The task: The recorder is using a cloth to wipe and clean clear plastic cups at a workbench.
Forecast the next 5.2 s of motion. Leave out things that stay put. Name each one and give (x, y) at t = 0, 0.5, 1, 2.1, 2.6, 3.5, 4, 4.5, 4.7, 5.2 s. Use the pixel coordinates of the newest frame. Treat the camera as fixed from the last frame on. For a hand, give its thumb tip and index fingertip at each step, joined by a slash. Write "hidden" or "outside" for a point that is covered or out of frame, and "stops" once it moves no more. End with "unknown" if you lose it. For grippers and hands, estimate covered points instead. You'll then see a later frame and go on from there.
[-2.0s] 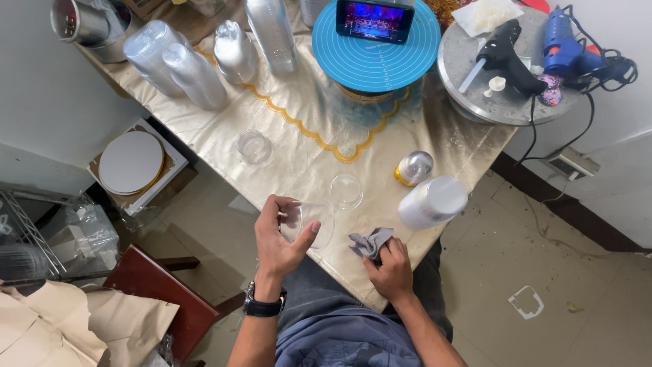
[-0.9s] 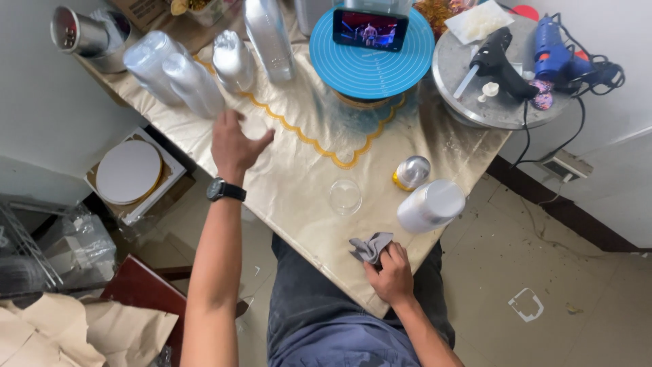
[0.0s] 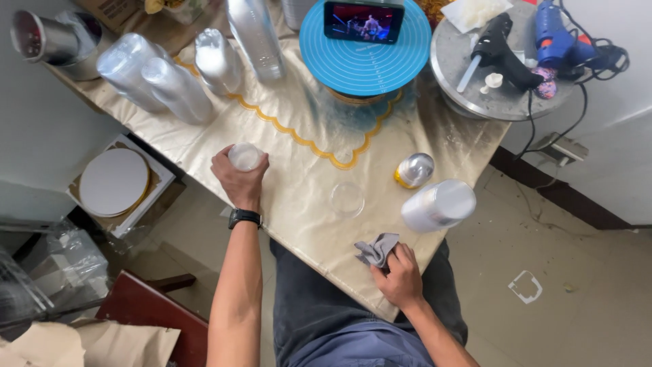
clear plastic cup: (244, 158) (250, 153) (249, 161) (254, 160) (259, 155) stops
gray cleaning cloth: (377, 250) (375, 245) (380, 248) (377, 226) stops
left hand: (266, 155)/(235, 147) (276, 168)/(233, 144) (273, 167)/(224, 149) (274, 171)/(244, 148) (277, 166)/(243, 142) (294, 173)/(272, 157) (364, 219)/(346, 183) (366, 219)/(347, 181) (368, 220)/(347, 177) (361, 209)/(337, 182)
right hand: (373, 262)/(379, 249) (373, 262)/(378, 248) (375, 263)/(379, 250) outside/(494, 353) unknown

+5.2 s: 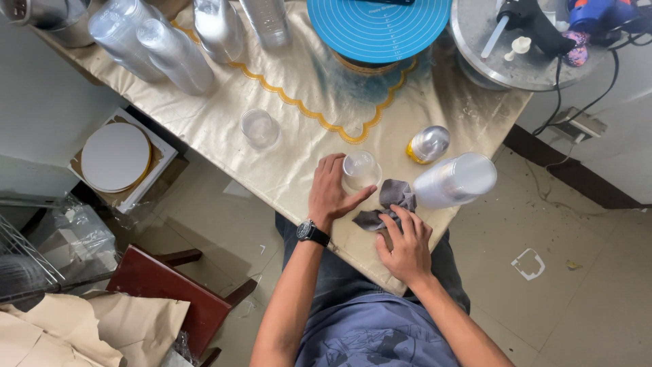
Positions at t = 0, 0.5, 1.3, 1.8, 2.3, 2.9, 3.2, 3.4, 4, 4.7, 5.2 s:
clear plastic cup: (360, 169) (358, 169) (353, 169) (351, 165) (350, 167) (350, 166) (348, 168) (348, 166) (318, 154) (395, 238) (367, 238)
gray cleaning cloth: (388, 206) (388, 206) (388, 206) (388, 206) (388, 206) (388, 206) (393, 205) (392, 206) (389, 220) (396, 246) (376, 250)
left hand: (373, 188)/(348, 159) (371, 187)/(346, 167) (366, 181)/(344, 170) (361, 177)/(344, 169) (361, 179)/(344, 166) (359, 178)/(345, 165) (353, 177)/(343, 169) (353, 177)/(343, 168) (301, 172)/(340, 163) (396, 261)/(402, 230) (354, 277)/(348, 273)
right hand: (379, 237)/(382, 216) (379, 237)/(383, 216) (381, 237)/(384, 216) (381, 237)/(384, 216) (382, 237)/(384, 216) (383, 238)/(384, 216) (391, 236)/(393, 212) (394, 233)/(403, 206) (398, 234)/(402, 235) (419, 264)/(395, 243) (383, 251)/(369, 238)

